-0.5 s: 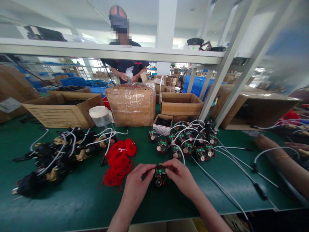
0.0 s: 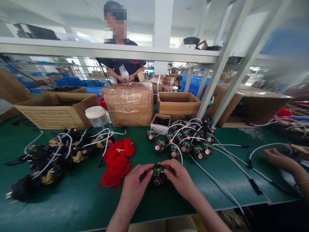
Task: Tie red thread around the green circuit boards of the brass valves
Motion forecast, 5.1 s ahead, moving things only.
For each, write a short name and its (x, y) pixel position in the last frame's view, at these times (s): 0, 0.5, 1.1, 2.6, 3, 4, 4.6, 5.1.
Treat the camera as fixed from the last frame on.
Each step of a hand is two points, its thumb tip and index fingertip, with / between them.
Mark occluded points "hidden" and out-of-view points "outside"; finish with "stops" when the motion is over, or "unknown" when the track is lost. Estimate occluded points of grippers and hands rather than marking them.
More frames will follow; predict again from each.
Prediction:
left hand: (151, 171)/(154, 166) (151, 180)/(152, 166) (152, 184)/(153, 167) (154, 186)/(154, 167) (152, 187)/(153, 167) unknown
right hand: (166, 171)/(161, 166) (170, 183)/(161, 166) (169, 185)/(160, 166) (169, 186)/(160, 166) (170, 184)/(160, 165) (151, 114)/(153, 117) (156, 123)/(159, 123) (176, 175)/(175, 174)

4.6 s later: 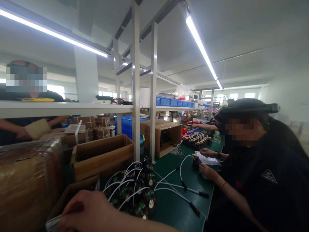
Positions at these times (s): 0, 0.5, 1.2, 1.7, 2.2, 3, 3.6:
right hand: (50, 226)/(63, 218) outside outside outside outside outside outside

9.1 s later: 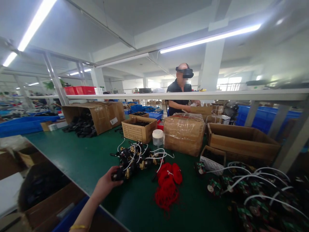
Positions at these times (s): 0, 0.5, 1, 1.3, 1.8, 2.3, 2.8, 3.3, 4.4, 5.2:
black valve with green circuit board and white cable: (119, 174) (114, 149) (151, 205) outside (215, 229) outside outside outside stops
red thread loop: hidden hidden hidden hidden hidden hidden hidden hidden (213, 191) (225, 231)
left hand: (121, 180)/(119, 169) (123, 152)/(114, 141) (152, 223)/(155, 183) outside/(200, 228) (206, 227)/outside outside/(219, 217) outside/(221, 219) (176, 192)/(179, 190) (208, 183)/(204, 185) (221, 219)/(214, 217)

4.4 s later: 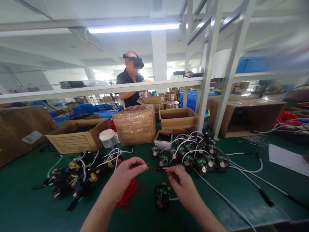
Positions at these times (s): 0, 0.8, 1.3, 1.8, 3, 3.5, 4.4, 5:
red thread loop: (153, 169) (161, 194) (161, 198) (160, 198) (160, 195) (161, 189) (161, 187) (162, 186)
left hand: (148, 165)/(147, 168) (157, 187)/(155, 189) (159, 197)/(156, 201) (154, 198)/(154, 204) (154, 194)/(154, 200) (153, 189)/(154, 194) (155, 189)/(154, 190) (157, 186)/(157, 189)
right hand: (172, 177)/(166, 174) (166, 185)/(160, 191) (167, 197)/(165, 192) (169, 197)/(166, 197) (170, 196)/(165, 197) (169, 189)/(164, 190) stops

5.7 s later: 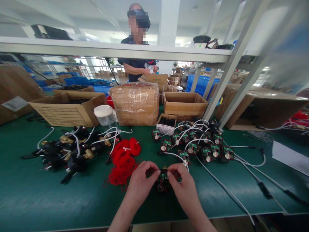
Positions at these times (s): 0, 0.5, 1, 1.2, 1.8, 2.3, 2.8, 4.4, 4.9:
left hand: (158, 171)/(158, 172) (161, 173)/(161, 174) (160, 174)/(161, 175) (160, 175)/(161, 175) (159, 175)/(160, 174) (158, 182)/(160, 174) (159, 191)/(160, 174) unknown
right hand: (170, 173)/(168, 172) (170, 169)/(169, 170) (168, 172)/(168, 172) (169, 172)/(169, 173) (170, 175)/(168, 172) (174, 182)/(168, 171) (174, 191)/(167, 171) (161, 121)/(162, 120) (162, 116)/(164, 114)

